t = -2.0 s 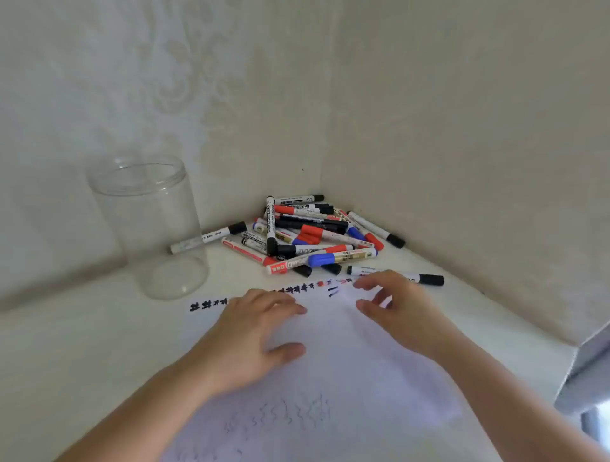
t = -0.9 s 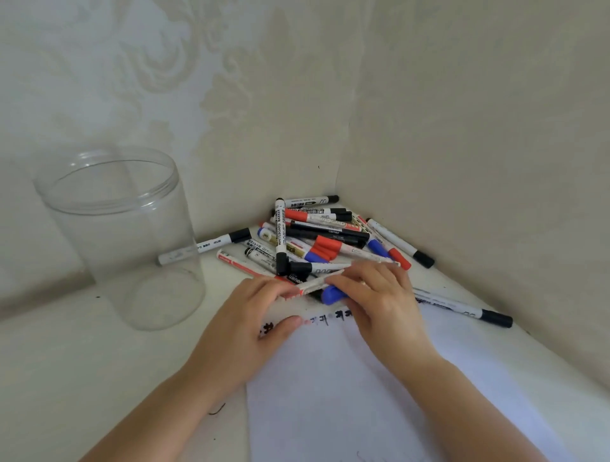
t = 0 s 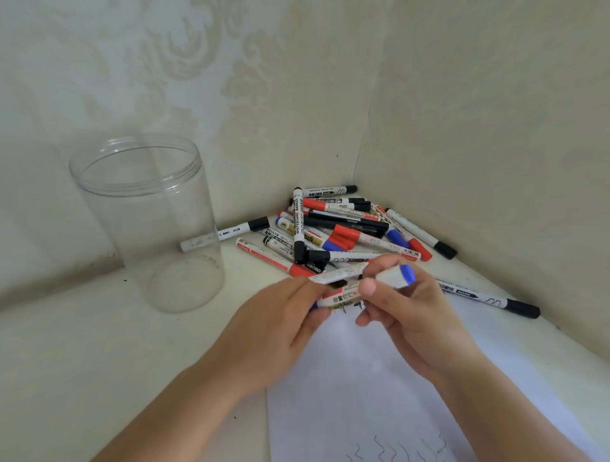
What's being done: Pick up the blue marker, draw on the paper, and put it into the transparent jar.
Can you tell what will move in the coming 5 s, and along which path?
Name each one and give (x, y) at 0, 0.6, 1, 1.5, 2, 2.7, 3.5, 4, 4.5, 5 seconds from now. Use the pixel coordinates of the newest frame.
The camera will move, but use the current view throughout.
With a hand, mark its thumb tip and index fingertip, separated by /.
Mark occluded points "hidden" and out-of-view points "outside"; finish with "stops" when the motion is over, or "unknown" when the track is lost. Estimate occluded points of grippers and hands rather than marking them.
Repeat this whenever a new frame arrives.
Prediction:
blue-capped marker: (353, 291) (378, 322) (381, 271) (322, 291) (317, 295) (346, 285) (330, 277) (323, 281) (315, 269) (97, 143)
left hand: (332, 307)/(334, 295) (363, 344)/(353, 328) (260, 287)/(268, 279) (271, 302)/(267, 290) (271, 301)/(268, 289) (269, 303)/(269, 288) (293, 304)/(303, 283) (297, 309)/(288, 299) (291, 297)/(291, 273) (99, 90)/(86, 110)
right hand: (347, 300)/(364, 287) (337, 319)/(352, 326) (324, 292)/(333, 300) (285, 302)/(302, 312) (281, 309)/(298, 316) (295, 280)/(308, 289) (281, 268)/(291, 280) (310, 254)/(302, 283) (311, 238)/(286, 269) (315, 259)/(312, 252)

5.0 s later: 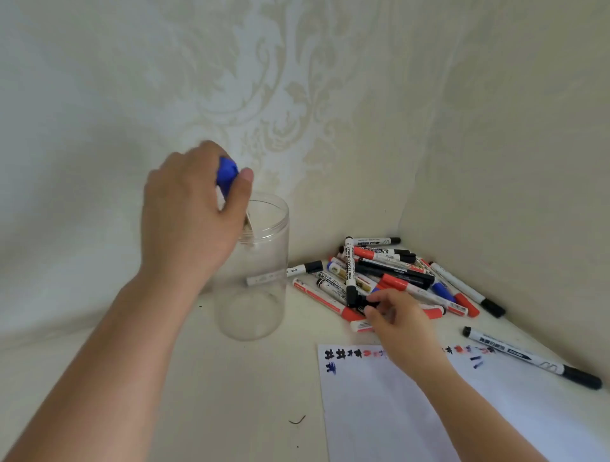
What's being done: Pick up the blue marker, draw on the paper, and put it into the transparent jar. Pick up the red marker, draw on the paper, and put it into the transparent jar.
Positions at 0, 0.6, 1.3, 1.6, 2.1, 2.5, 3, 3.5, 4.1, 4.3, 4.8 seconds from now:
blue-capped marker: (236, 202) (254, 282) stops
red-capped marker: (398, 318) (388, 303) (397, 335) (412, 325) (401, 337) (395, 342) (397, 341) (422, 334) (390, 340) (394, 339) (407, 345)
left hand: (242, 166)/(227, 177) (338, 271)/(346, 264) (377, 350)/(381, 331) (362, 351)/(351, 308) (351, 392)/(339, 346) (352, 393)/(339, 351) (352, 394)/(338, 350) (343, 357)/(348, 313) (339, 347)/(359, 326) (357, 350)/(359, 335) (379, 365)/(360, 357)
right hand: (367, 304)/(364, 296) (370, 297)/(361, 289) (363, 315)/(369, 336) (384, 301)/(370, 317) (351, 343)/(364, 351) (351, 345)/(369, 355) (353, 346)/(366, 356) (372, 318)/(384, 329) (375, 325)/(371, 341) (373, 319)/(394, 342) (377, 325)/(401, 350)

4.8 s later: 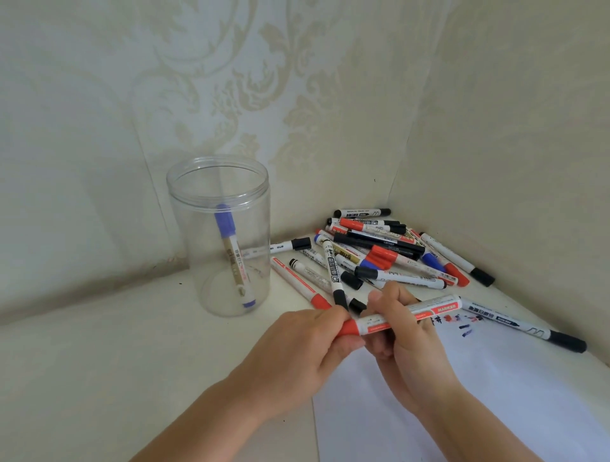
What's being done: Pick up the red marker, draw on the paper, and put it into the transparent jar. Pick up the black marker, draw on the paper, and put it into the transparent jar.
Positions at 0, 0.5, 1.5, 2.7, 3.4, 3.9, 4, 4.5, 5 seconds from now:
red-capped marker: (397, 317) (202, 140) (241, 261) stops
black-capped marker: (334, 274) (334, 274) (334, 262) (402, 309) (397, 308) (399, 307) (398, 309) (408, 306) (383, 309)
left hand: (368, 338)/(348, 331) (147, 124)/(141, 125) (343, 294)/(349, 297) (346, 346)/(332, 313) (351, 366)/(339, 316) (351, 365)/(340, 315) (351, 365)/(341, 316) (327, 312)/(333, 299) (339, 317)/(345, 300)
right hand: (366, 297)/(391, 323) (362, 285)/(355, 300) (343, 293)/(350, 281) (357, 303)/(366, 315) (358, 316)/(373, 325) (359, 318)/(372, 326) (359, 318)/(375, 327) (369, 296)/(380, 309) (367, 297)/(355, 306)

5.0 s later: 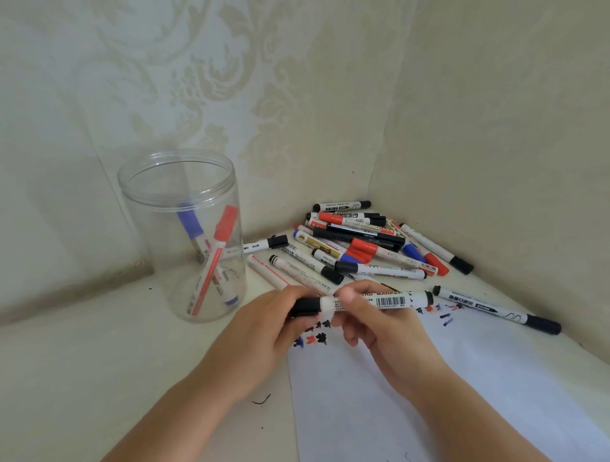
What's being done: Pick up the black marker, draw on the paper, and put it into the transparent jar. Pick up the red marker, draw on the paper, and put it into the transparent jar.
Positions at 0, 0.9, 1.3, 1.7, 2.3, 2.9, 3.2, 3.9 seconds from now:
black-capped marker: (362, 303) (112, 109) (188, 270) (196, 264) stops
red-capped marker: (276, 279) (276, 279) (276, 279) (313, 291) (375, 312) (387, 297) (384, 296) (378, 304)
left hand: (317, 315)/(323, 296) (8, 79)/outside (190, 157)/(192, 178) (293, 272)/(301, 274) (340, 323)/(338, 313) (345, 316)/(329, 282) (325, 335)/(307, 286) (331, 363)/(315, 297)
right hand: (343, 292)/(332, 302) (338, 269)/(331, 285) (323, 276)/(320, 284) (290, 289)/(295, 294) (332, 299)/(337, 316) (354, 280)/(346, 300) (331, 302)/(340, 305) (336, 314)/(355, 324)

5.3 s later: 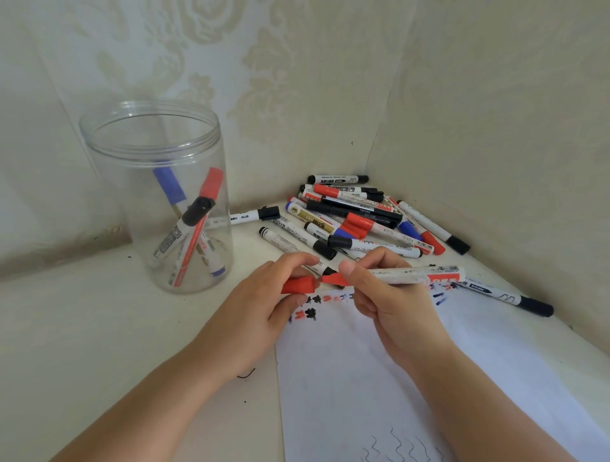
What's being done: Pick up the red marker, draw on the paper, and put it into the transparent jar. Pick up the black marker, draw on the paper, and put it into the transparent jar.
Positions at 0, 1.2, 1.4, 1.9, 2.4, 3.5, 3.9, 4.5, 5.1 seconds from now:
red-capped marker: (393, 276) (266, 225) (248, 249) (239, 251) (241, 242) (223, 249) (234, 247) stops
black-capped marker: (236, 218) (236, 218) (236, 218) (245, 212) (277, 212) (375, 259) (364, 269) (375, 292) (385, 272)
pile of assorted markers: (356, 216) (356, 216) (356, 216) (360, 214) (388, 212) (377, 220) stops
left hand: (308, 293)/(330, 263) (261, 266)/(275, 253) (268, 263)/(265, 259) (266, 265)/(257, 253) (256, 271)/(251, 235) (270, 261)/(246, 236) (334, 294)/(331, 275) (352, 315)/(339, 297) (324, 343)/(310, 289)
right hand: (340, 268)/(355, 279) (340, 251)/(341, 252) (317, 239)/(309, 239) (241, 219)/(252, 202) (316, 219)/(312, 206) (332, 274)/(331, 265) (327, 279)/(331, 276) (336, 282)/(342, 300) (334, 287)/(353, 297)

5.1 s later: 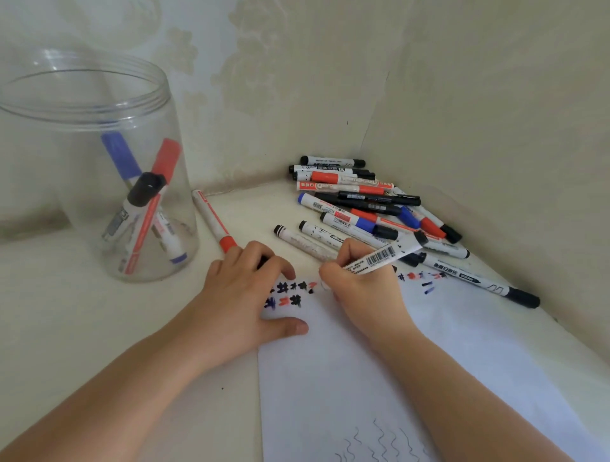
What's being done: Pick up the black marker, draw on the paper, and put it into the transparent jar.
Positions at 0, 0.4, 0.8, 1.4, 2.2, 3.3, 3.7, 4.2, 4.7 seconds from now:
black-capped marker: (376, 258) (368, 263) (367, 267) (384, 262) (358, 270) (196, 219) (143, 202) stops
black-capped marker: (315, 248) (315, 248) (315, 248) (315, 248) (315, 248) (313, 248) (335, 233) (369, 257) (392, 249)
left hand: (309, 329)/(297, 273) (309, 328)/(299, 270) (311, 329)/(299, 270) (284, 267)/(299, 231) (319, 304)/(290, 292) (101, 42)/(117, 91) (323, 233)/(320, 214) (349, 276)/(343, 279) (330, 253)/(329, 237)
right hand: (322, 272)/(341, 283) (319, 276)/(341, 284) (316, 279)/(337, 286) (328, 265)/(335, 260) (319, 251)/(350, 279) (313, 246)/(317, 247) (327, 221)/(326, 228) (337, 255)/(353, 259) (366, 236)/(348, 242)

